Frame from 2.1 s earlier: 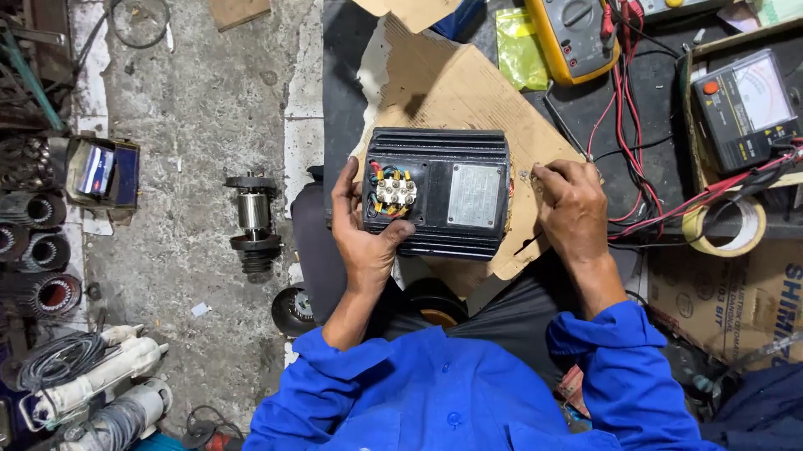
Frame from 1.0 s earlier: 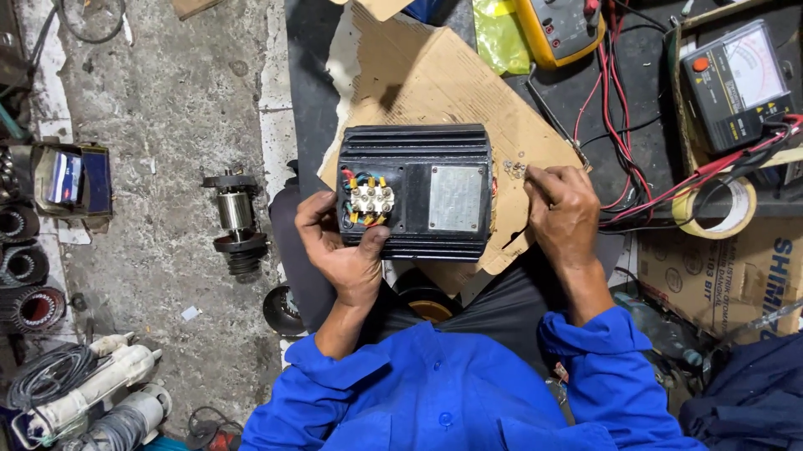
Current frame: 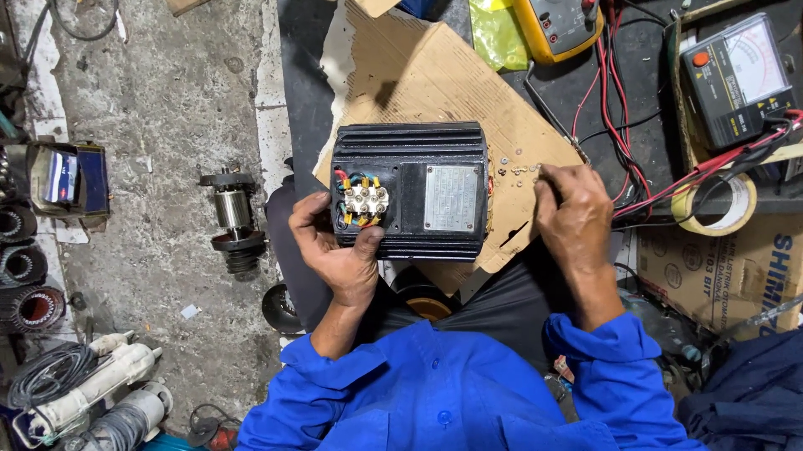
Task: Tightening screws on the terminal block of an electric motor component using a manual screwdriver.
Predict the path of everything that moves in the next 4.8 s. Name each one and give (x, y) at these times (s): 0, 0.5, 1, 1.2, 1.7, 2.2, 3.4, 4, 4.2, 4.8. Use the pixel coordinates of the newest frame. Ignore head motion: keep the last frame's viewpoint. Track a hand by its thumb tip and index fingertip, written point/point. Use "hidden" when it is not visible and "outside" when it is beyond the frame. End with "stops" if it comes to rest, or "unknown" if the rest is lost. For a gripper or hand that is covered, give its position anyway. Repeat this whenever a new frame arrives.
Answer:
small metal terminal nut: hidden hidden hidden hidden (536, 172) (543, 177) (563, 150) (356, 198) (354, 196) (358, 190)
left hand: (388, 227)/(328, 201) (389, 226)/(327, 199) (390, 227)/(331, 203) (396, 227)/(340, 205) (400, 229)/(356, 199) (407, 229)/(354, 185) (397, 218)/(353, 176) (413, 227)/(365, 180) stops
right hand: (541, 181)/(541, 171) (521, 181)/(524, 161) (511, 181)/(514, 173) (519, 175)/(519, 173) (546, 175)/(542, 160) (553, 180)/(550, 168) (569, 162)/(571, 145) (370, 204)/(352, 190) (361, 204)/(352, 187) (367, 202)/(359, 184)

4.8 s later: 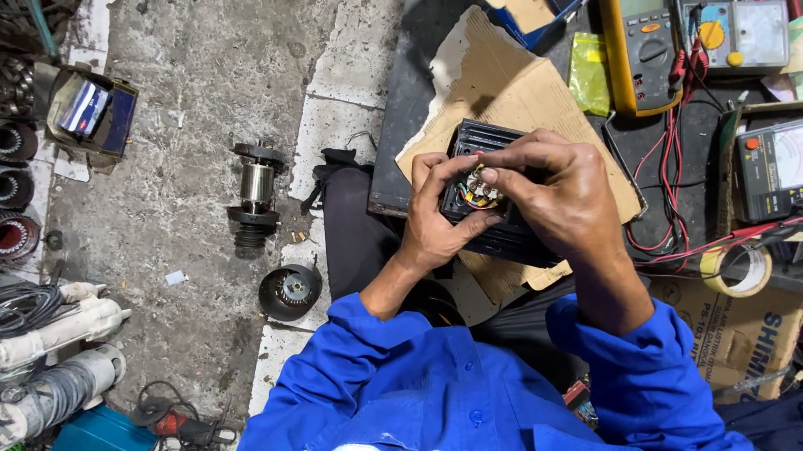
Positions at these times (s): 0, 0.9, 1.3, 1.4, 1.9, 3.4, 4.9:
left hand: (500, 218)/(474, 160) (496, 209)/(464, 158) (500, 216)/(469, 160) (499, 217)/(471, 161) (497, 219)/(469, 163) (496, 222)/(464, 173) (483, 174)/(475, 169)
right hand: (486, 178)/(482, 161) (485, 174)/(475, 168) (492, 172)/(485, 174) (490, 169)/(480, 170) (489, 177)/(480, 173) (480, 172)/(481, 186) (598, 213)/(590, 202)

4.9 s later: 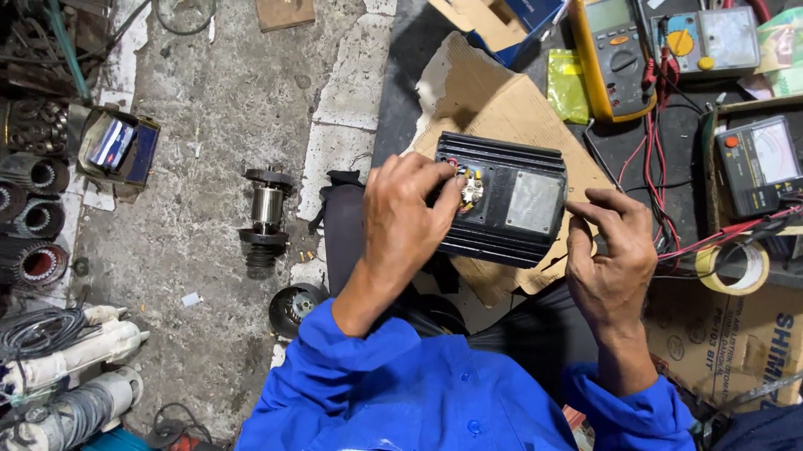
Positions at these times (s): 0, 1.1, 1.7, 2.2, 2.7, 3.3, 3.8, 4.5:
left hand: (461, 182)/(455, 177) (442, 180)/(446, 159) (439, 178)/(440, 158) (438, 184)/(451, 154) (442, 180)/(449, 167) (457, 172)/(450, 172) (458, 174)/(456, 166) (444, 197)/(457, 165)
right hand: (575, 215)/(566, 204) (565, 239)/(572, 216) (566, 234)/(568, 215) (569, 234)/(567, 215) (574, 233)/(570, 214) (575, 234)/(570, 215) (573, 234)/(572, 215) (575, 233)/(577, 216)

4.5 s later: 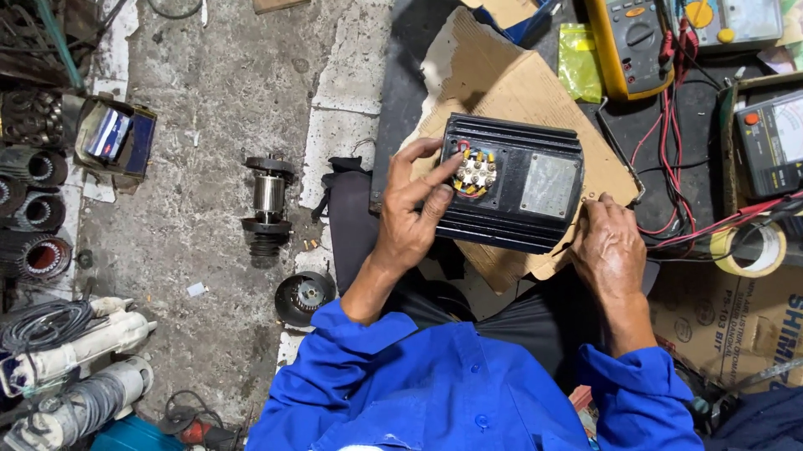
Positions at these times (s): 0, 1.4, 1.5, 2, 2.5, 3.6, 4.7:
small metal terminal nut: (585, 203) (452, 147) (451, 146) hidden hidden hidden hidden
left hand: (450, 188)/(463, 153) (443, 146)/(471, 141) (443, 146)/(472, 140) (442, 147)/(472, 137) (433, 131)/(472, 139) stops
right hand: (584, 220)/(587, 203) (465, 167)/(468, 158) (466, 166)/(469, 154) (458, 157)/(478, 146) (466, 161)/(475, 145) (461, 150)/(483, 150) (460, 147)/(480, 147)

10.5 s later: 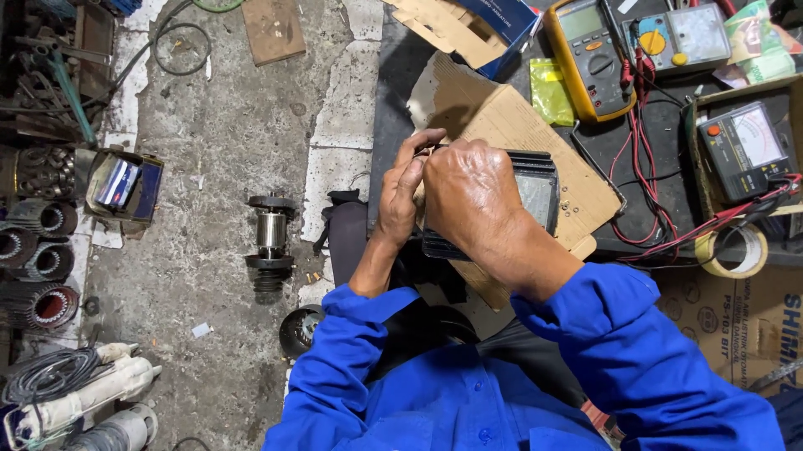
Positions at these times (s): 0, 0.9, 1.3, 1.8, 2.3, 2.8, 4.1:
thin L-shaped metal screwdriver: (597, 165) (597, 165) (597, 165) (575, 146) (556, 152) hidden (558, 89)
left hand: (420, 161)/(454, 157) (444, 192)/(448, 180) (435, 185)/(440, 178) (426, 172)/(444, 157) (443, 173)/(450, 178) (444, 173)/(447, 177) (488, 194)/(477, 154)
right hand: (442, 179)/(456, 175) (606, 215)/(616, 220) (594, 220)/(594, 212) (583, 157)/(585, 164) (585, 177)/(555, 158) (494, 163)/(442, 178) (626, 49)/(622, 34)

